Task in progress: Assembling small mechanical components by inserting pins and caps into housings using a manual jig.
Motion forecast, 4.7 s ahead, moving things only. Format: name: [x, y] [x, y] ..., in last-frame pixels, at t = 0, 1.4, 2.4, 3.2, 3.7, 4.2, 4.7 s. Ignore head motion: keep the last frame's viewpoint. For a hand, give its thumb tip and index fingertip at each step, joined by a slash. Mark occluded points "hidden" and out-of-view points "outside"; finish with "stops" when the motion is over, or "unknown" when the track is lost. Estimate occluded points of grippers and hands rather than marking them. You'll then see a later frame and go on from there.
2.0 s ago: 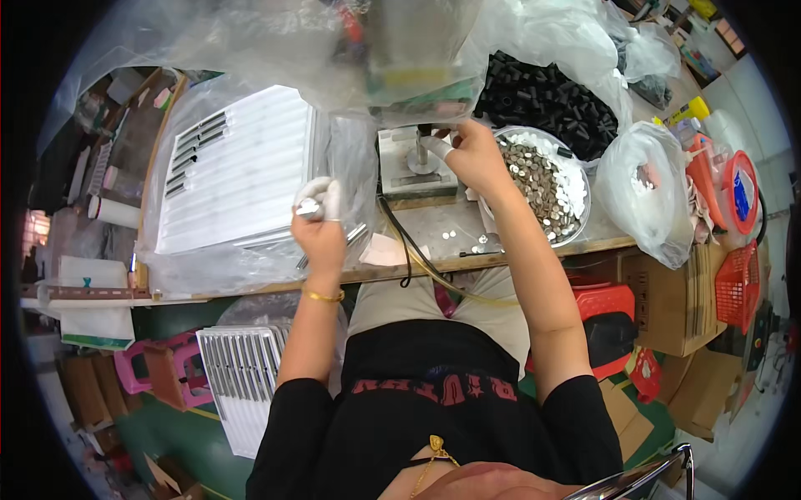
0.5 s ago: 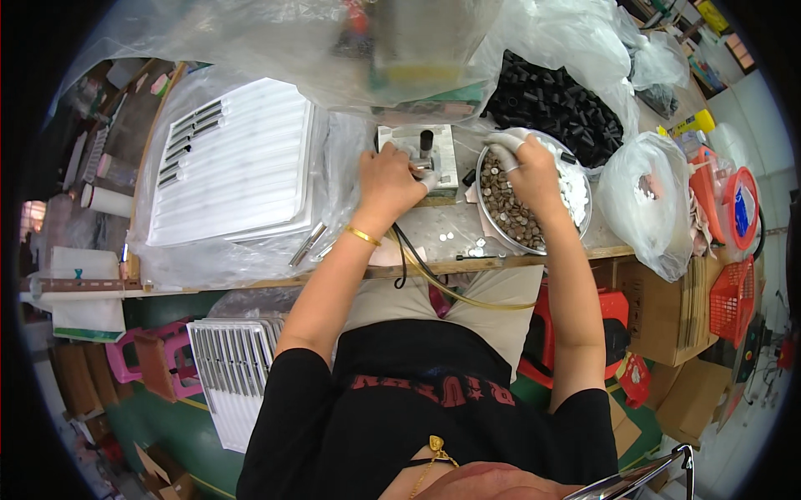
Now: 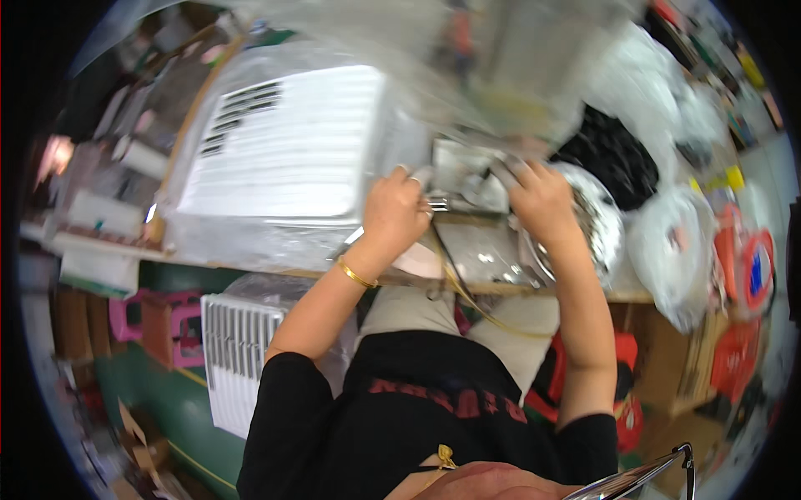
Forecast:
bunch of silver metal tubes: [433, 203] [417, 175] [445, 166] [477, 176] [461, 155] [461, 162] [472, 178]
left hand: [420, 197]/[434, 170] [441, 178]/[430, 164] [474, 164]/[462, 161] [478, 183]/[478, 171] [481, 158]/[474, 145] [480, 166]/[473, 153] [483, 178]/[478, 158]
right hand: [516, 192]/[501, 166] [517, 187]/[519, 173] [481, 191]/[489, 176] [476, 200]/[481, 186] [475, 186]/[488, 165] [607, 198]/[607, 191] [579, 199]/[582, 183]

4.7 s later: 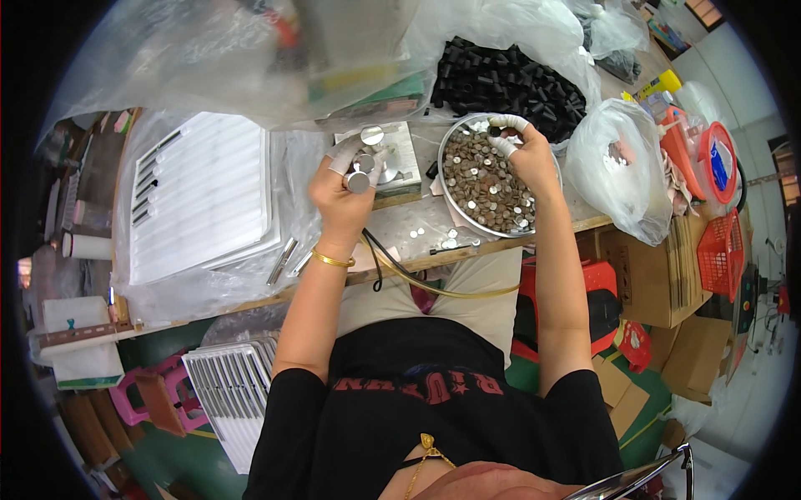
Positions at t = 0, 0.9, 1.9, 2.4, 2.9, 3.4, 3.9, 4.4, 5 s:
bunch of silver metal tubes: [364, 161] [293, 253] [335, 204] [343, 194] [325, 170] [307, 162] [310, 164] [304, 159] [320, 151]
black plastic cap: hidden [380, 143] [380, 143] [380, 143] [380, 143] [380, 143] [383, 144] [378, 153] [364, 159]
left hand: [377, 157]/[363, 140] [282, 258]/[279, 261] [355, 210]/[340, 200] [366, 197]/[349, 199] [339, 158]/[337, 167] [321, 148]/[321, 141] [330, 148]/[335, 148] [323, 151]/[323, 175] [343, 151]/[329, 166]
right hand: [493, 142]/[491, 125] [446, 142]/[448, 125] [514, 151]/[520, 148] [516, 149]/[518, 147] [433, 145]/[428, 132] [411, 154]/[392, 135] [389, 165]/[397, 147] [378, 174]/[383, 157] [374, 177]/[373, 158]

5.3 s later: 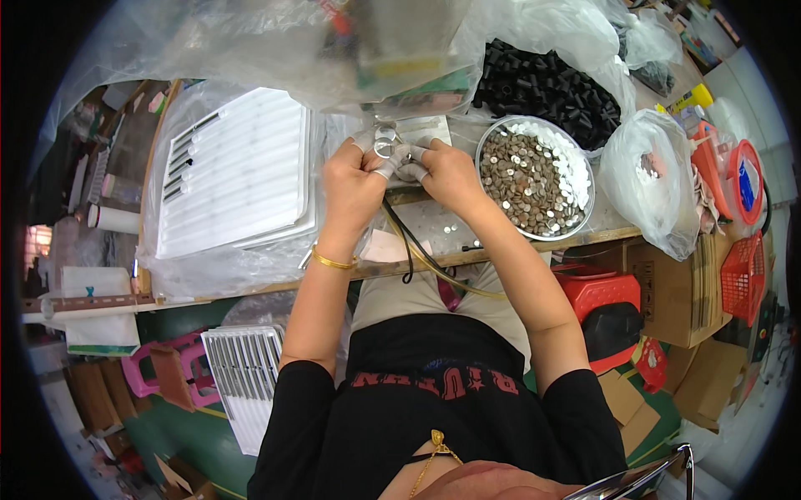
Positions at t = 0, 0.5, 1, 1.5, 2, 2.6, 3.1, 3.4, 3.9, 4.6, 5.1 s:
bunch of silver metal tubes: [386, 142] [387, 134] [394, 135] [351, 165] [342, 209] [332, 211] [345, 222] [347, 222] [348, 217] [353, 209] [343, 193]
black plastic cap: hidden hidden hidden hidden hidden hidden hidden hidden [433, 124] [400, 121] [423, 123]
left hand: [397, 151]/[387, 135] [408, 136]/[401, 125] [413, 140]/[400, 132] [376, 153]/[362, 137] [319, 183]/[342, 186] [343, 213]/[334, 211] [329, 236]/[326, 208] [333, 233]/[339, 209] [339, 227]/[336, 214] [358, 220]/[349, 205] [328, 165]/[322, 151]
right hand: [411, 169]/[406, 153] [411, 160]/[420, 142] [467, 147]/[474, 135] [408, 169]/[416, 141] [422, 163]/[427, 143] [461, 155]/[462, 140] [468, 109]/[464, 107] [465, 115]/[463, 107] [432, 138]/[436, 123] [391, 130]/[394, 111] [418, 132]/[423, 119]

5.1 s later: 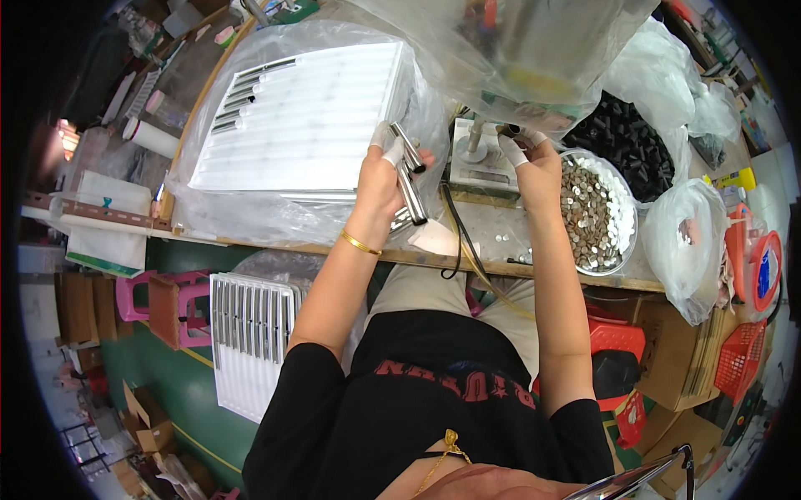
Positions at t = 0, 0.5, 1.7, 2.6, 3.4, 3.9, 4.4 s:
bunch of silver metal tubes: [408, 172] [410, 183] [457, 139] [425, 185] [434, 185] [437, 185] [416, 187]
black plastic cap: [507, 130] [501, 164] [493, 129] [487, 133] stops
left hand: [404, 141]/[397, 127] [407, 148]/[418, 149] [479, 165]/[457, 147] [426, 175]/[432, 161] [423, 162]/[435, 169] [425, 165]/[440, 172] [424, 186]/[416, 175]
right hand: [500, 137]/[506, 126] [493, 177]/[504, 162] [491, 137]/[496, 128] [592, 186]/[593, 180] [587, 175]/[594, 172] [596, 185]/[601, 182] [605, 195]/[605, 188]

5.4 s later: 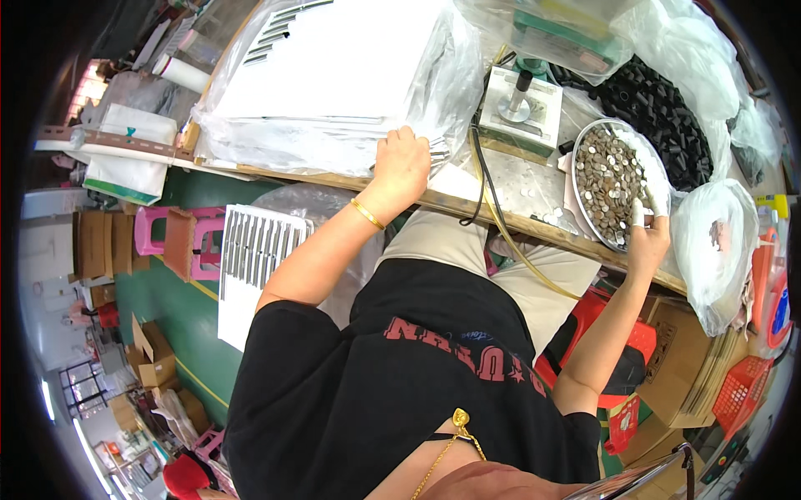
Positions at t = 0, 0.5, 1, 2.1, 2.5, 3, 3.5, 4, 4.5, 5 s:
bunch of silver metal tubes: [432, 154] [408, 116] [412, 91] [230, 293] [241, 290] [246, 301] [248, 294] [247, 291] [242, 269] hidden
small pile of silver metal tubes: [434, 156] [409, 116] [410, 91] [230, 294] [241, 290] [254, 303] [258, 298] [258, 294] [251, 273] hidden
bunch of silver metal tubes: [263, 47] [263, 47] [263, 47] [263, 47] [263, 47] [263, 47] [263, 47] [263, 47] [263, 47] [289, 52]
left hand: [414, 165]/[415, 153] [411, 135]/[412, 118] [385, 67]/[405, 66] [241, 298]/[234, 297] [251, 301]/[245, 290] [241, 307]/[235, 310] [227, 314]/[228, 306] [220, 320]/[224, 311] [215, 277]/[207, 278] [265, 65]/[272, 55]
right hand: [636, 204]/[648, 190] [588, 198]/[598, 177] [501, 193]/[505, 165] [525, 172]/[528, 159] [529, 172]/[532, 158] [530, 171]/[531, 158] [533, 172]/[533, 159] [528, 170]/[529, 158] [523, 182]/[529, 165] [506, 189]/[511, 170]

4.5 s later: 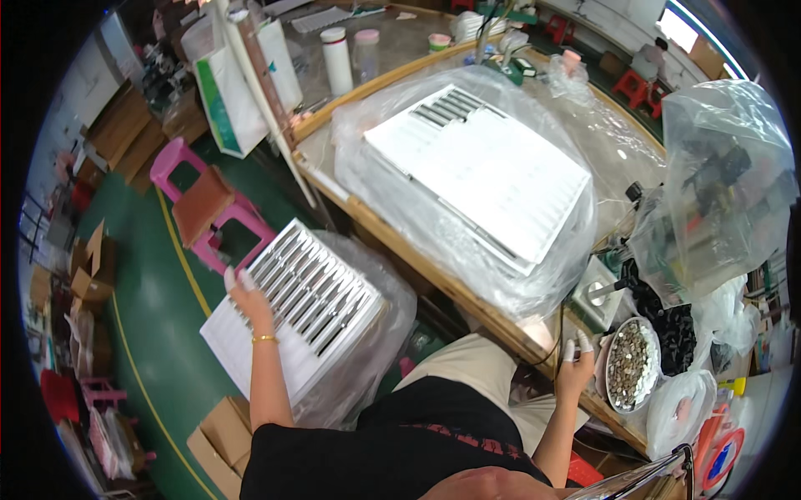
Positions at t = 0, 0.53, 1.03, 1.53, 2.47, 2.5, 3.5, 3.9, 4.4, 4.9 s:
black plastic cap: hidden hidden [645, 303] [629, 308] [583, 337] stops
bunch of silver metal tubes: [433, 115] [461, 142] [492, 174] [525, 214] [563, 313] [563, 317] [590, 281] [591, 289] [565, 300] [573, 297]
left hand: [244, 273]/[233, 267] [418, 122]/[427, 118] [389, 113]/[400, 106] [533, 180]/[534, 180] [560, 283]/[565, 286] [562, 288]/[566, 292] [594, 301]/[589, 270] [588, 300]/[585, 281] [572, 261]/[570, 274] [579, 248]/[580, 265]
right hand: [570, 342]/[579, 331] [560, 344]/[570, 332] [644, 307]/[647, 299] [626, 311]/[633, 300] [642, 369]/[644, 366] [641, 368]/[643, 366] [639, 341]/[642, 337] [630, 299]/[629, 290] [623, 291]/[620, 285] [620, 292]/[619, 286]

